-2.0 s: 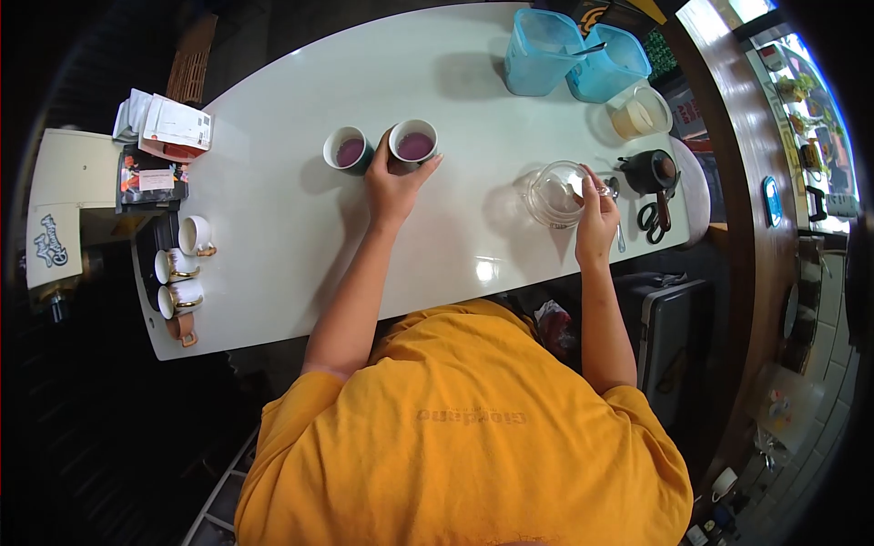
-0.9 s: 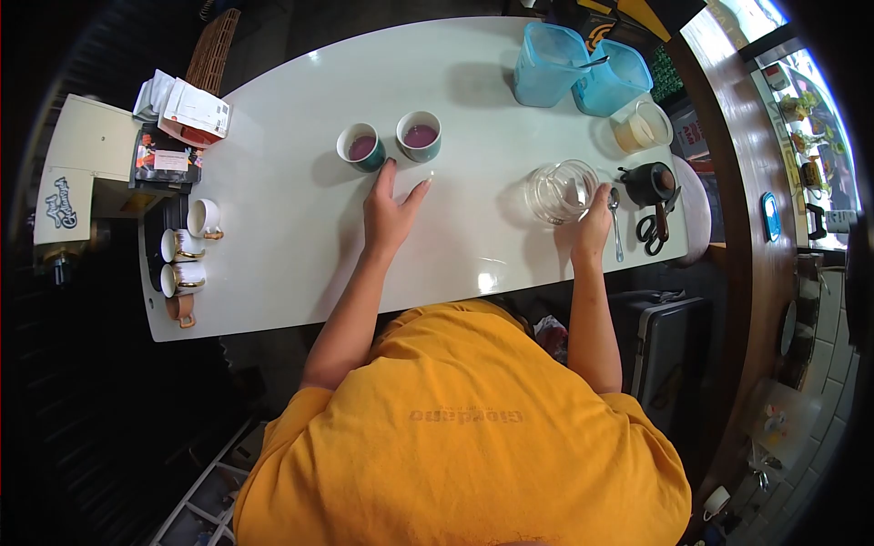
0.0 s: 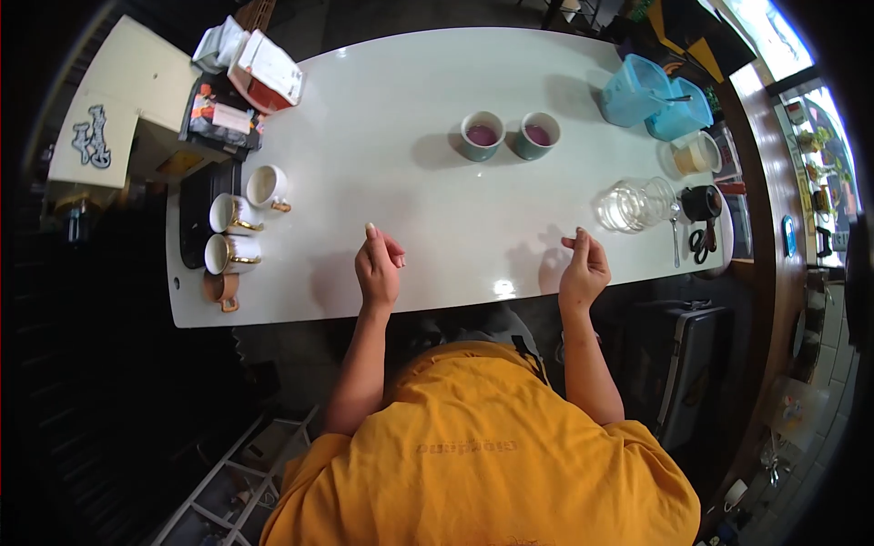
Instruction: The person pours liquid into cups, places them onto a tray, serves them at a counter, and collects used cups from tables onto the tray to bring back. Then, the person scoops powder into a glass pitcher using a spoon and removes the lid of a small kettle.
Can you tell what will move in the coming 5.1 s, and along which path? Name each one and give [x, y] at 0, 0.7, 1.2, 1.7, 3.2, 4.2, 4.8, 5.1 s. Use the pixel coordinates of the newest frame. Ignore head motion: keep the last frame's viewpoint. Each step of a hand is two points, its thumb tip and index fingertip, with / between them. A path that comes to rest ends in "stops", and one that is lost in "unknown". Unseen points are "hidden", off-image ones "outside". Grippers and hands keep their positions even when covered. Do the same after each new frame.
round dark brown serving tray: hidden [427, 536] [427, 536] [427, 536] [412, 543] [428, 456] [432, 302] [422, 283]
left hand: [370, 226]/[396, 254] [342, 434]/[348, 419] outside/[442, 544] outside outside [407, 502]/[399, 485] [380, 376]/[375, 362] [361, 349]/[357, 334]
right hand: [583, 234]/[577, 234] [448, 228]/[455, 236] [359, 435]/[345, 429] outside [375, 517]/[377, 513] [503, 398]/[485, 375] [518, 249]/[509, 230] [510, 238]/[506, 213]

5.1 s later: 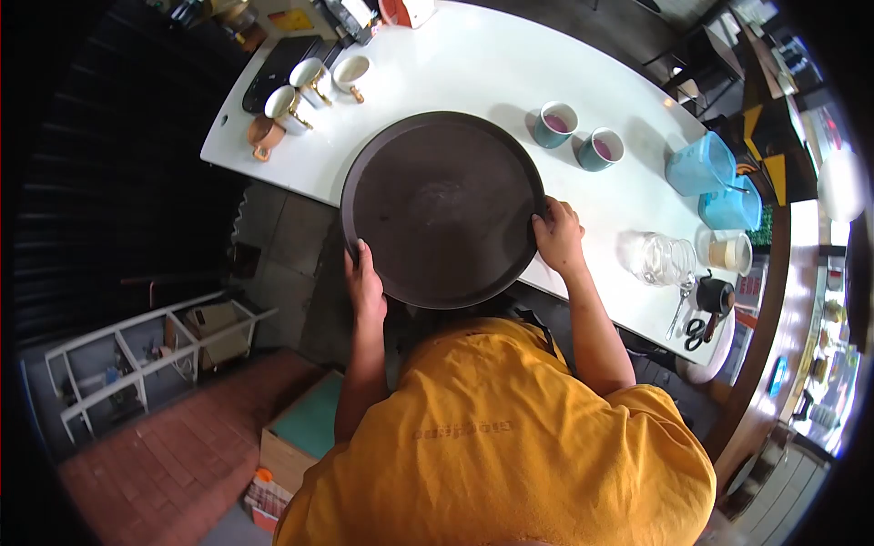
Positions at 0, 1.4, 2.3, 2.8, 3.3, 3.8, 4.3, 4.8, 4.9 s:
teal cup with white interior: [554, 124] [510, 109] [457, 136] stops
teal cup with white interior: [601, 149] [601, 149] [601, 149] [603, 150] [572, 156] [454, 192] [432, 193] stops
round dark brown serving tray: [442, 210] [432, 192] [445, 189] [447, 190] [451, 186] stops
left hand: [355, 240]/[358, 230] [356, 236]/[358, 227] [359, 234]/[361, 224] [359, 232]/[361, 226] [366, 229]/[369, 228] [370, 227]/[374, 226] [370, 227]/[377, 228] [374, 229]/[385, 230] [386, 233]/[394, 235]
right hand: [536, 219]/[544, 199] [480, 117]/[536, 106] [469, 157]/[495, 123] [578, 148]/[619, 146] [545, 161]/[586, 147] [435, 210]/[464, 174] [426, 219]/[449, 170] [515, 122]/[528, 106] [512, 120]/[517, 108]

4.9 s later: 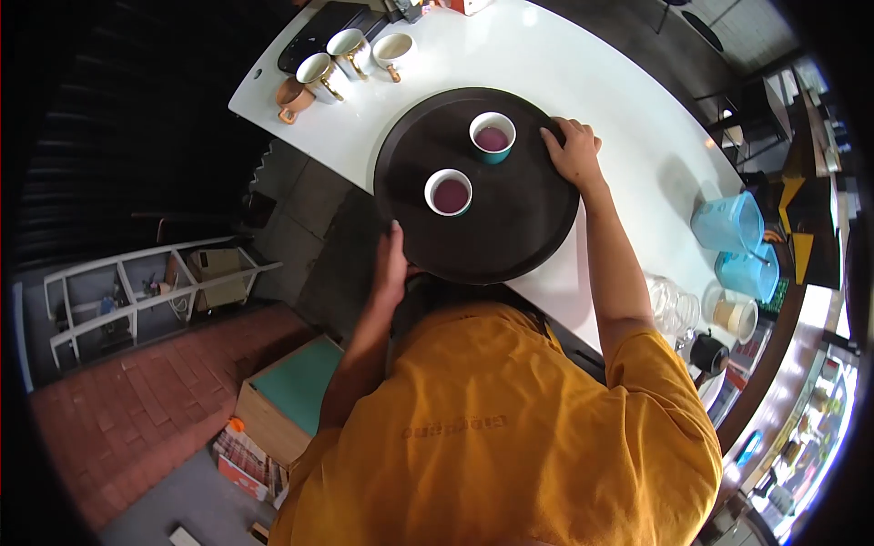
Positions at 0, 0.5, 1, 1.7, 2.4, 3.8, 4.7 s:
teal cup with white interior: [492, 136] [467, 152] [284, 198] [145, 196] [151, 84] outside outside
teal cup with white interior: [448, 192] [422, 213] [263, 253] [142, 240] [137, 120] outside outside
round dark brown serving tray: [477, 186] [458, 200] [300, 236] [170, 221] [161, 108] outside outside
left hand: [396, 222]/[405, 223] [382, 240]/[372, 239] [241, 272]/[253, 269] [149, 259]/[156, 253] [138, 136]/[144, 135] outside outside
right hand: [549, 132]/[556, 120] [541, 139]/[541, 131] [376, 169]/[381, 160] [177, 163]/[191, 155] [182, 65]/[199, 55] outside outside

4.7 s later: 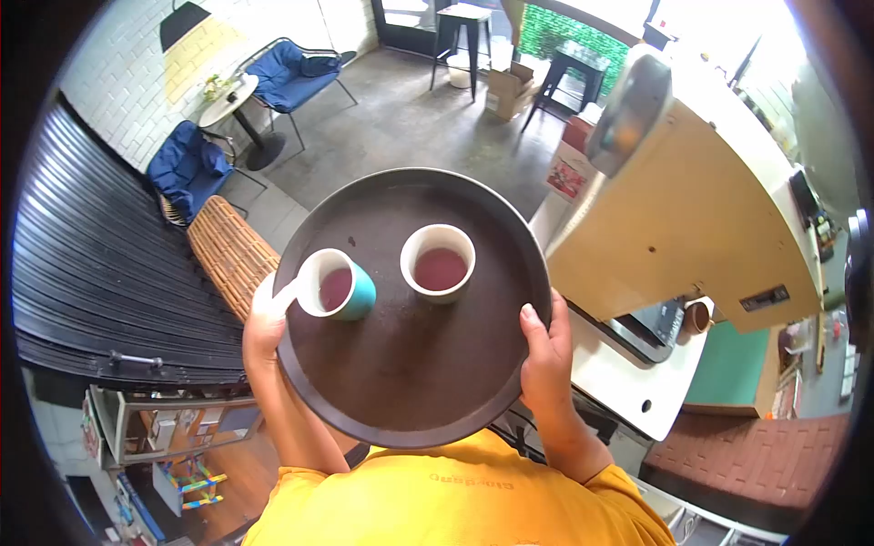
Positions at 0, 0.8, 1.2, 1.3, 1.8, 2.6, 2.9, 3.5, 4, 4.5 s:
teal cup with white interior: [438, 263] [349, 146] [375, 117] [390, 104] [458, 51] [513, 24] [530, 5] outside [609, 11] [612, 12]
teal cup with white interior: [335, 285] [283, 159] [317, 126] [332, 111] [407, 51] [475, 19] [499, 15] [525, 10] stops
round dark brown serving tray: [414, 307] [312, 172] [339, 138] [355, 123] [432, 58] [490, 26] [514, 22] [542, 17] stops
left hand: [298, 282]/[304, 269] [256, 158]/[275, 158] [290, 128]/[304, 128] [306, 114]/[320, 115] [384, 54]/[399, 57] [457, 13]/[467, 18] [482, 9]/[491, 14] [511, 3]/[520, 8] stops
right hand: [529, 308]/[530, 282] [400, 164]/[400, 159] [422, 133]/[423, 132] [436, 118]/[438, 118] [499, 55]/[501, 58] [494, 7]/[515, 3] [519, 4]/[533, 3] outside [600, 8]/[613, 12] [603, 9]/[616, 13]

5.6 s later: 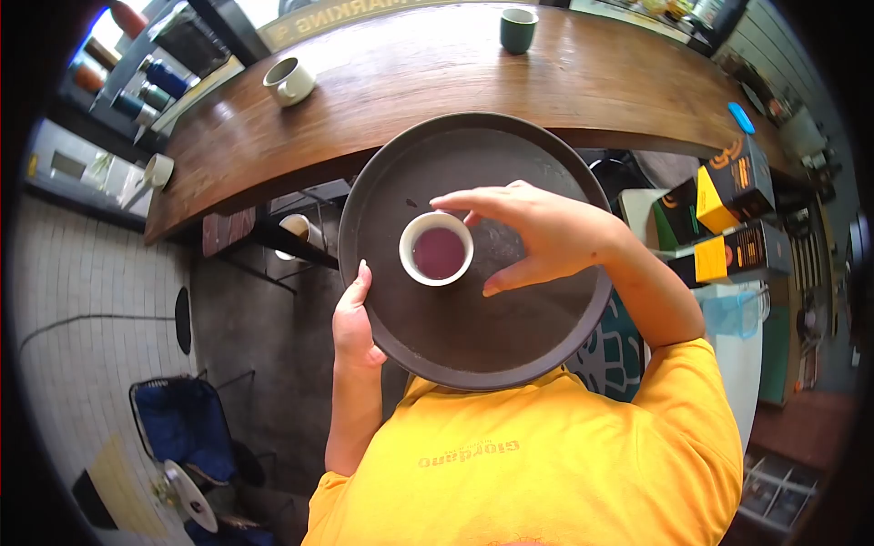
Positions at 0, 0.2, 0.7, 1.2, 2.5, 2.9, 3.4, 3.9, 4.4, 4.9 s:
teal cup with white interior: [437, 248] [465, 242] [596, 164] [663, 76] [666, 66] stops
round dark brown serving tray: [477, 251] [499, 252] [487, 237] [453, 210] [483, 214] [473, 220] [373, 285] [215, 380] [199, 378] [170, 346]
left hand: [363, 264]/[397, 252] [385, 244]/[422, 238] [389, 210]/[416, 216] [371, 225]/[372, 211] [424, 228]/[428, 210] [410, 239]/[414, 224] [318, 339]/[312, 332] [215, 453]/[219, 435] [198, 447]/[203, 428] [164, 409]/[168, 393]
right hand: [495, 287]/[442, 201] [473, 292]/[450, 207] [563, 190]/[592, 140] [644, 67]/[669, 66] [650, 57]/[677, 66] [629, 35]/[703, 49] [433, 141]/[436, 131] [233, 287]/[236, 293] [145, 206]/[156, 196] [153, 178]/[161, 185]

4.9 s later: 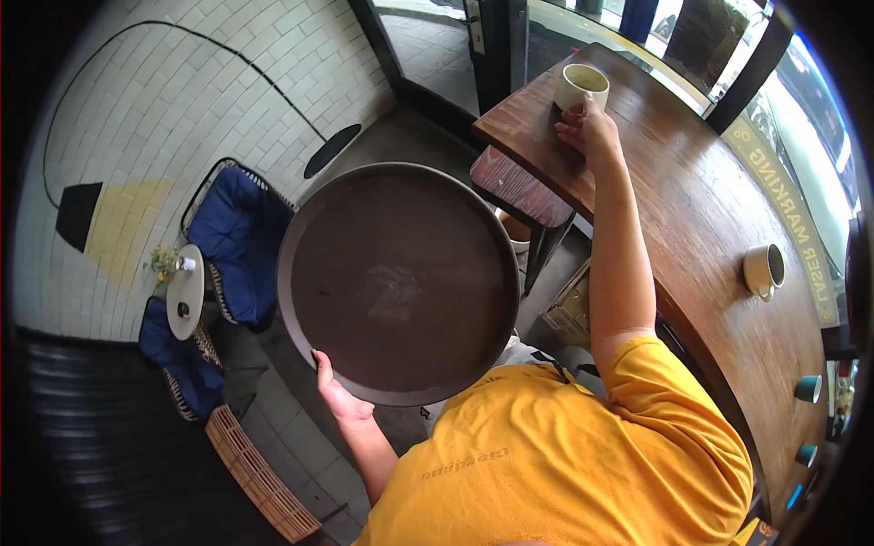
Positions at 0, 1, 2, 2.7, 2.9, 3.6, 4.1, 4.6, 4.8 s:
round dark brown serving tray: [397, 284] [335, 261] [333, 296] [317, 286] [321, 280] [363, 293] [384, 299] [443, 309] [478, 318]
cream mug with handle: [582, 90] [467, 265] hidden [501, 243] [484, 248] [367, 245] [396, 258] [497, 259] [526, 261]
left hand: [316, 351]/[336, 329] [266, 294]/[285, 286] [296, 319]/[310, 314] [279, 319]/[294, 310] [270, 316]/[286, 310] [293, 304]/[313, 299] [306, 291]/[327, 290] [350, 289]/[375, 290] [377, 308]/[402, 307]
right hand: [586, 96]/[572, 106] [477, 276]/[473, 290] [520, 210]/[526, 206] [505, 244]/[501, 253] [492, 251]/[484, 263] [369, 254]/[379, 273] [394, 277]/[405, 289] [661, 314]/[663, 311] [753, 312]/[751, 316]

